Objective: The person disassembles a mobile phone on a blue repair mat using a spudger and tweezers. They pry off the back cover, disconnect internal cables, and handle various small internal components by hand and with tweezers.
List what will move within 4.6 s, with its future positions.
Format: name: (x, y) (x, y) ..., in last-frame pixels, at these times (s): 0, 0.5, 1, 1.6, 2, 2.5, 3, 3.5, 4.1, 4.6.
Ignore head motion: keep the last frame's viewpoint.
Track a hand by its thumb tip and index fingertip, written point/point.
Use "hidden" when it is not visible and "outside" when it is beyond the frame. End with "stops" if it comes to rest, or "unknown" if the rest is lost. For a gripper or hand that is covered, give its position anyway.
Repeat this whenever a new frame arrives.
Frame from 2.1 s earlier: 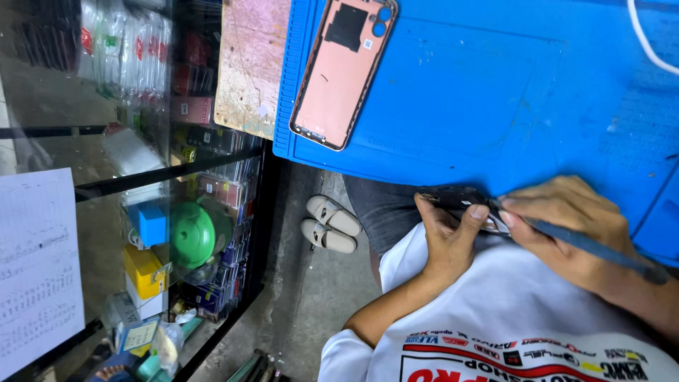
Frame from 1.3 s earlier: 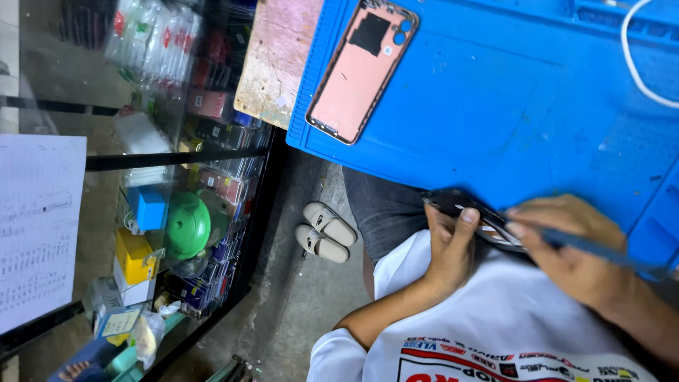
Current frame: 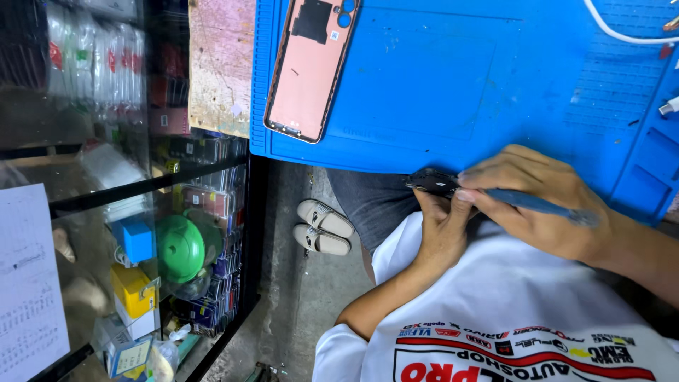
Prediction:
black opened smartphone: (446, 185) (423, 180) (464, 185) (455, 181) (464, 182) (445, 183) (467, 181) (487, 184) (463, 181) (459, 184)
blue-handled brush tool: (536, 204) (477, 184) (556, 183) (539, 183) (554, 210) (434, 135) (567, 186) (613, 127) (525, 161) (499, 151)
left hand: (465, 191)/(440, 165) (478, 188)/(447, 163) (474, 188)/(446, 158) (474, 186)/(448, 161) (476, 184)/(451, 162) (472, 186)/(436, 155) (467, 181)/(443, 155) (480, 186)/(454, 162) (477, 182)/(452, 165) (480, 186)/(454, 168)
right hand: (477, 209)/(478, 188) (439, 195)/(433, 178) (486, 197)/(496, 178) (466, 185)/(477, 165) (497, 212)/(503, 190) (426, 179)/(457, 166) (494, 191)/(498, 176) (532, 150)/(529, 141) (483, 192)/(483, 176) (453, 179)/(451, 163)

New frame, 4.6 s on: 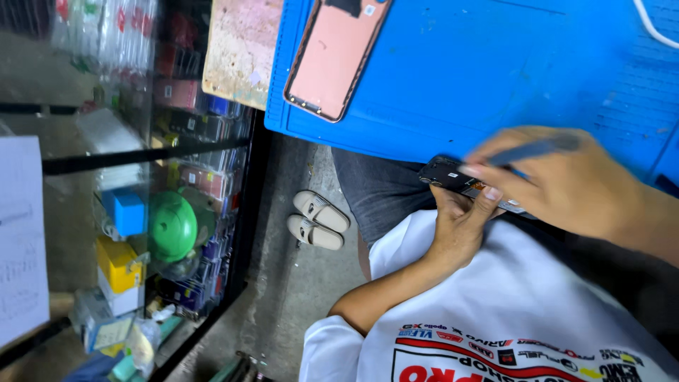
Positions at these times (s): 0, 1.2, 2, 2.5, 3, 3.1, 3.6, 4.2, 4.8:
black opened smartphone: (472, 185) (474, 187) (488, 191) (477, 191) (472, 190) (477, 193) (454, 185) (449, 183) (495, 199)
blue-handled brush tool: (525, 152) (577, 186) (652, 211) (632, 210) (588, 222) (628, 231) (531, 181) (536, 199) (649, 219)
left hand: (494, 188)/(467, 169) (482, 189)/(453, 169) (500, 194)/(467, 164) (498, 195)/(467, 168) (496, 195)/(464, 170) (495, 198)/(463, 168) (492, 198)/(467, 174) (494, 201)/(464, 169) (497, 208)/(478, 174)
right hand: (475, 178)/(473, 162) (521, 202)/(519, 189) (573, 217)/(577, 197) (546, 204)/(549, 187) (543, 226)/(546, 202) (553, 222)/(551, 200) (500, 204)/(498, 191) (504, 209)/(499, 195) (607, 214)/(621, 208)

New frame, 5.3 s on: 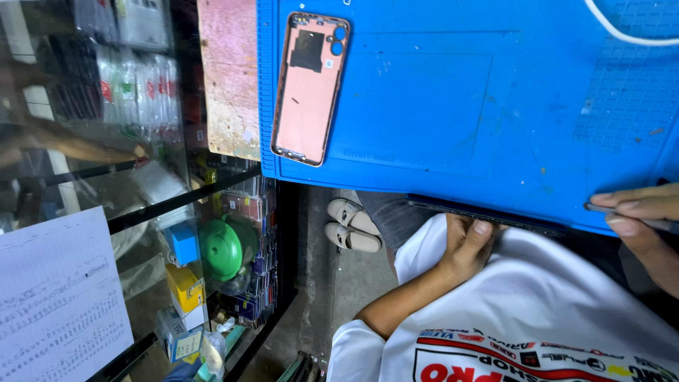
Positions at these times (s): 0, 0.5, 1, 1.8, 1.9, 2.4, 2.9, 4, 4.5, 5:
black opened smartphone: (486, 215) (487, 217) (480, 215) (470, 215) (474, 213) (469, 202) (459, 200) (495, 213) (504, 223) (500, 216)
blue-handled brush tool: (652, 221) (658, 220) (660, 220) outside outside (634, 239) (599, 211) (654, 287) (534, 257) (594, 215)
left hand: (485, 224)/(482, 194) (482, 226)/(486, 207) (476, 222)/(481, 192) (477, 216)/(470, 185) (479, 212)/(474, 183) (473, 201)/(463, 178) (475, 198)/(467, 182) (445, 196)/(503, 195) (472, 240)/(443, 236) (489, 218)/(479, 195)
right hand: (617, 223)/(627, 216) (608, 213)/(620, 210) (604, 208)/(619, 198) (616, 218)/(630, 206) (602, 227)/(614, 214) (548, 243)/(554, 221) (537, 224)/(538, 203) (592, 259)/(592, 231) (522, 244)/(532, 224) (571, 235)/(579, 174)

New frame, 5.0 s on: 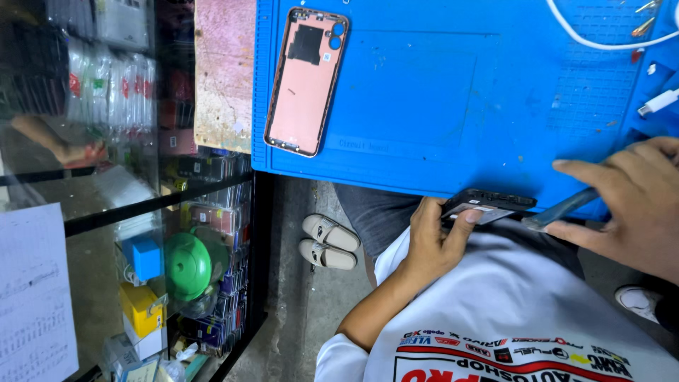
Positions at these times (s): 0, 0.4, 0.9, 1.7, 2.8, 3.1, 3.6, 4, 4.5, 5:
black opened smartphone: (485, 207) (483, 202) (483, 205) (479, 206) (475, 203) (474, 207) (469, 202) (476, 205) (467, 211) (474, 253)
blue-handled brush tool: (568, 206) (548, 210) (636, 175) (570, 191) (545, 166) (543, 166) (515, 167) (510, 148) (480, 112) outside
left hand: (475, 209)/(464, 188) (475, 201)/(462, 175) (474, 206)/(460, 179) (483, 210)/(459, 178) (483, 204)/(461, 180) (482, 207)/(461, 181) (480, 202)/(456, 179) (486, 214)/(458, 183) (473, 212)/(450, 188) (485, 256)/(453, 234)
right hand: (547, 225)/(553, 168) (552, 219)/(547, 172) (605, 170)/(599, 154) (503, 202)/(516, 194) (505, 196)/(517, 188) (493, 198)/(492, 184) (485, 191)/(490, 178) (490, 188)/(504, 178) (504, 157)/(539, 154) (487, 159)/(482, 118)

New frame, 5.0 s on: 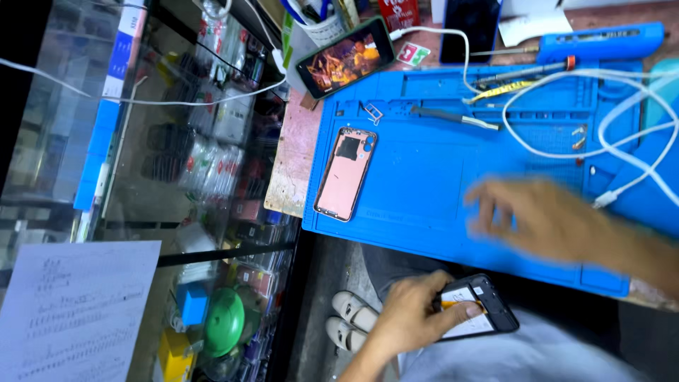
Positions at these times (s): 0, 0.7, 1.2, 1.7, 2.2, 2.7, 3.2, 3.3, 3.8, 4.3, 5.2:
black opened smartphone: (472, 308) (443, 202) (433, 194) (442, 188) (441, 189) (435, 188) (402, 206) (402, 213) (441, 224) (456, 231) (464, 194)
small black speaker cover: hidden (472, 249) (446, 245) (441, 243) (441, 243) (454, 238) (439, 137) (417, 125) stops
black motherboard cover: hidden (415, 164) (421, 155) (435, 150) (435, 153) (419, 151) (384, 170) (386, 177) (432, 184) (445, 186) (425, 181)
left hand: (479, 308)/(456, 293) (394, 198)/(457, 167) (397, 177)/(457, 174) (404, 175)/(461, 167) (406, 179)/(465, 183) (412, 172)/(457, 177) (362, 201)/(418, 179) (359, 202)/(424, 189) (404, 202)/(460, 215) (429, 210)/(474, 227) (424, 229)/(401, 196)
right hand: (475, 232)/(471, 204) (491, 238)/(468, 221) (472, 250)/(463, 232) (467, 257)/(456, 236) (460, 255)/(454, 233) (465, 246)/(452, 218) (457, 144)/(440, 125) (431, 130)/(416, 113) (452, 201)/(439, 168) (469, 205)/(455, 171) (474, 169)/(468, 145)

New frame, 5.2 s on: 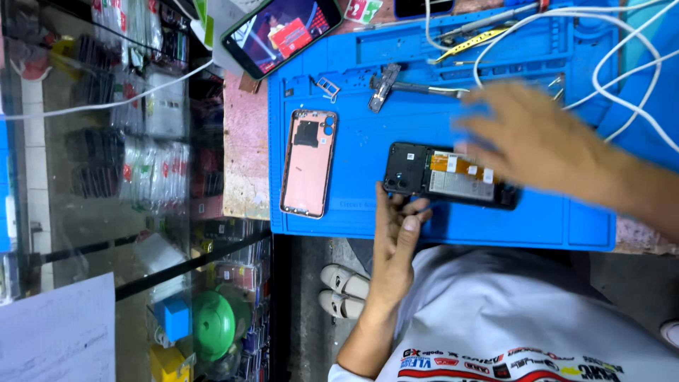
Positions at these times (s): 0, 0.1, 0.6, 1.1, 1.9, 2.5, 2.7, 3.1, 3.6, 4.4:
black opened smartphone: (451, 176) (458, 181) (458, 181) (456, 196) (464, 190) (467, 189) (469, 189) (460, 189) (447, 189) (463, 188)
yellow tweezers: (469, 44) (467, 48) (475, 129) (483, 203) (443, 217) (444, 216) (435, 218) (443, 206) (457, 205) (480, 204)
black motherboard cover: (406, 168) (411, 176) (411, 176) (412, 194) (415, 194) (416, 192) (417, 191) (419, 193) (417, 193) (394, 174)
left hand: (412, 221)/(381, 183) (416, 231)/(387, 190) (430, 250)/(419, 209) (418, 228)/(401, 165) (431, 226)/(394, 159) (430, 225)/(394, 157) (430, 226)/(394, 158) (433, 225)/(396, 159) (435, 225)/(396, 159) (388, 193)/(365, 153)
right hand: (460, 147)/(451, 119) (464, 96)/(459, 71) (489, 117)/(482, 106) (509, 212)/(506, 197) (477, 229)/(476, 217) (481, 230)/(475, 214) (474, 231)/(461, 215) (475, 217)/(477, 204) (493, 213)/(488, 200) (501, 211)/(500, 197)

